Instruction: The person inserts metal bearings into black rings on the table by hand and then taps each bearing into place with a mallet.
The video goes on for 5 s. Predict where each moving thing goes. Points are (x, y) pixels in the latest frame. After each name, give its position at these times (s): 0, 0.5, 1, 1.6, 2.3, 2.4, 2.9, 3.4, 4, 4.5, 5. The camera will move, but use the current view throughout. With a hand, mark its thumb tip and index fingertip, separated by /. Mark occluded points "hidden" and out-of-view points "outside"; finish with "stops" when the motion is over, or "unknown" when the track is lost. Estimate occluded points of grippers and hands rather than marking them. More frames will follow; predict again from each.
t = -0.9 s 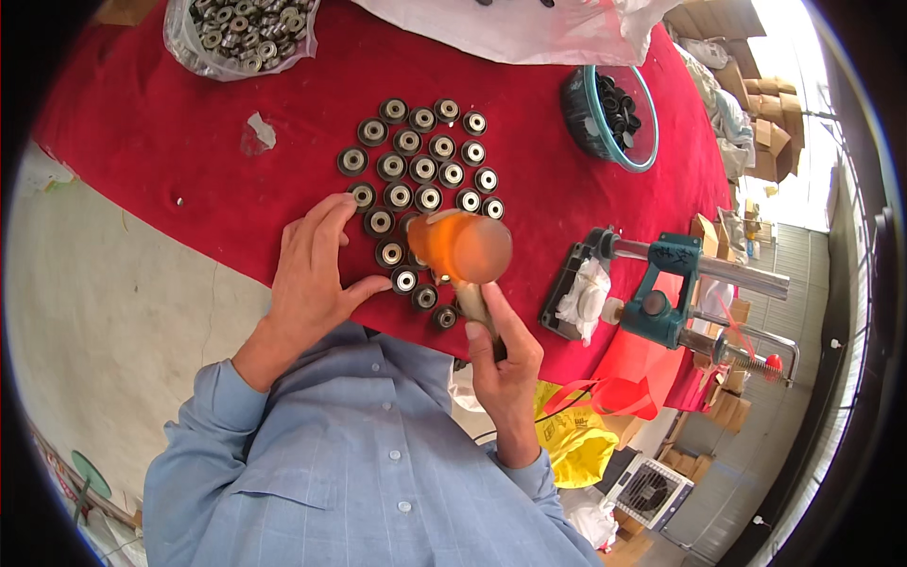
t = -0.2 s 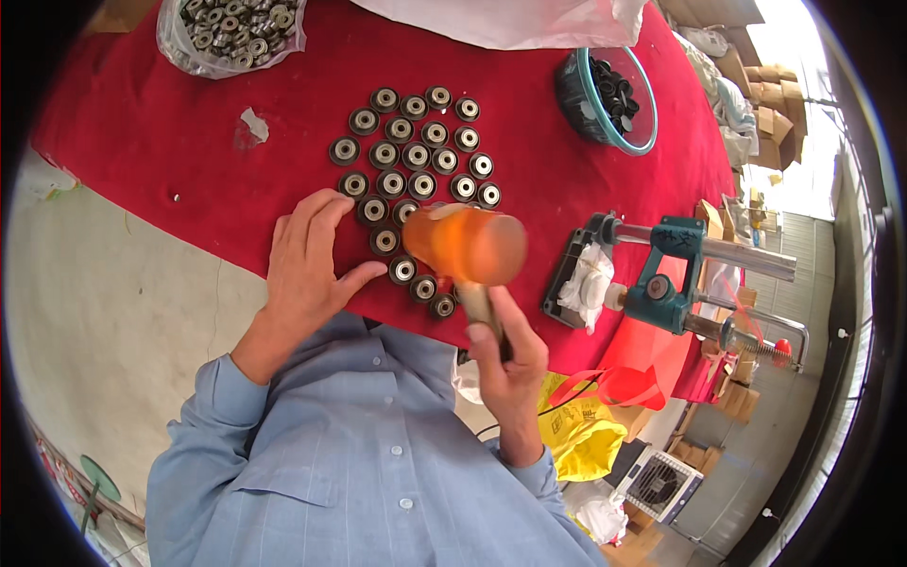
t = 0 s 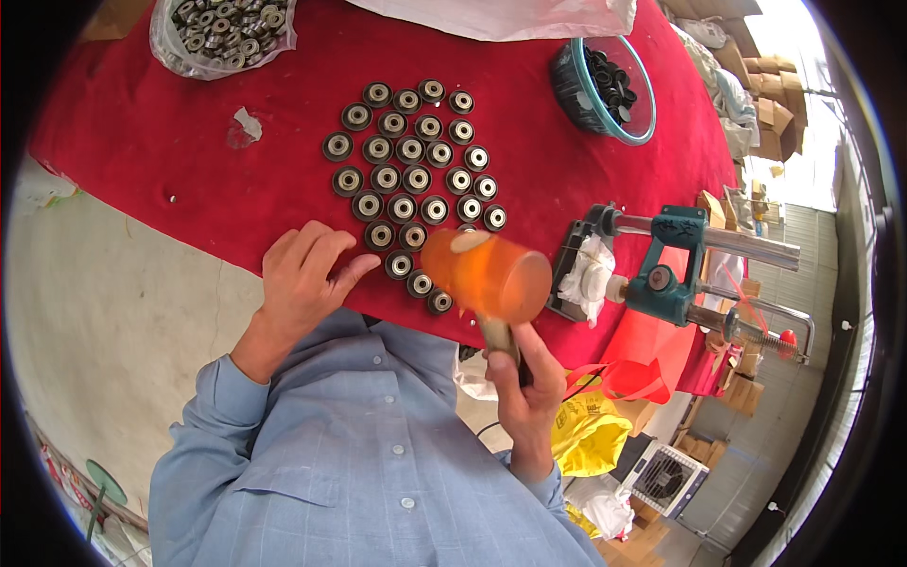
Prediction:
orange mallet with wooden handle: (489, 283) (495, 289) (499, 281) (500, 269) (459, 268) (434, 259) (432, 229) (383, 177) (404, 185) (384, 202) (362, 137)
black ring with metal bearing: (380, 235) (380, 235) (394, 265) (326, 260) (269, 205) (288, 203) (318, 214) (314, 210) stops
left hand: (370, 262)/(346, 238) (414, 310)/(374, 314) (444, 320)/(405, 314) (368, 236)/(352, 262) (284, 216)/(289, 173) (298, 214)/(298, 171) (325, 230)/(319, 182) (323, 236)/(303, 177) (316, 251)/(281, 180) (323, 254)/(285, 181) (355, 263)/(303, 173)
right hand: (492, 352)/(505, 307) (493, 361)/(511, 316) (494, 347)/(515, 305) (499, 342)/(519, 298) (463, 340)/(483, 289) (451, 330)/(469, 277) (441, 306)/(454, 246) (405, 251)/(410, 190) (414, 278)/(425, 214) (407, 283)/(410, 215) (405, 216)/(412, 154)

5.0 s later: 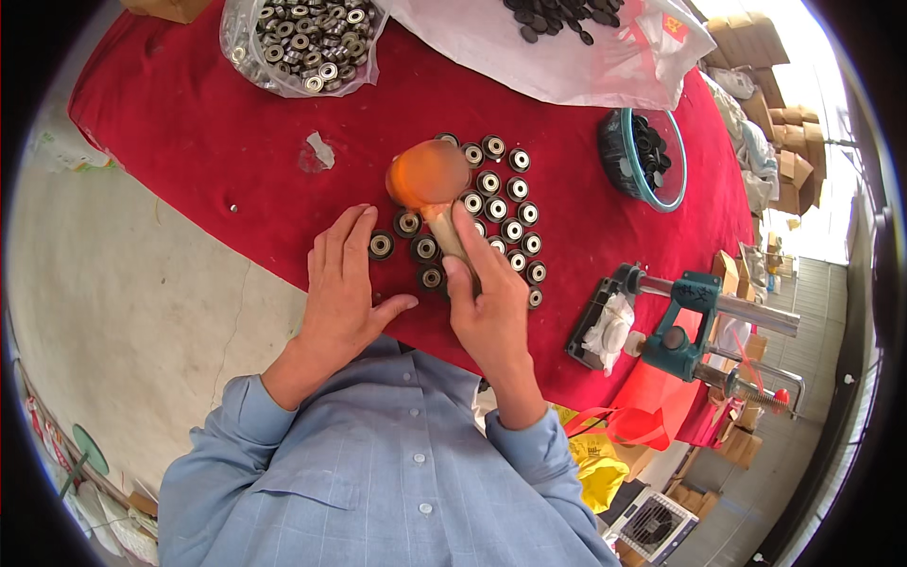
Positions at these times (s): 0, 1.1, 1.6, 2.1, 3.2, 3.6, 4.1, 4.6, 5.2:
orange mallet with wooden handle: (431, 184) (411, 240) (422, 229) (452, 150) (491, 180) (473, 237) (526, 227) (542, 249) (556, 214)
left hand: (404, 297)/(370, 208) (379, 292)/(343, 213) (374, 287)/(350, 220) (378, 257)/(379, 233) (375, 256)/(374, 209) (383, 261)/(371, 200) (368, 269)/(349, 207) (409, 294)/(404, 195) unknown
right hand: (461, 263)/(475, 208) (447, 315)/(447, 256) (451, 306)/(459, 248) (473, 229)/(480, 175) (502, 266)/(517, 214) (487, 323)/(511, 264) (523, 314)/(546, 264) (533, 319)/(564, 278) (544, 289)/(568, 248)

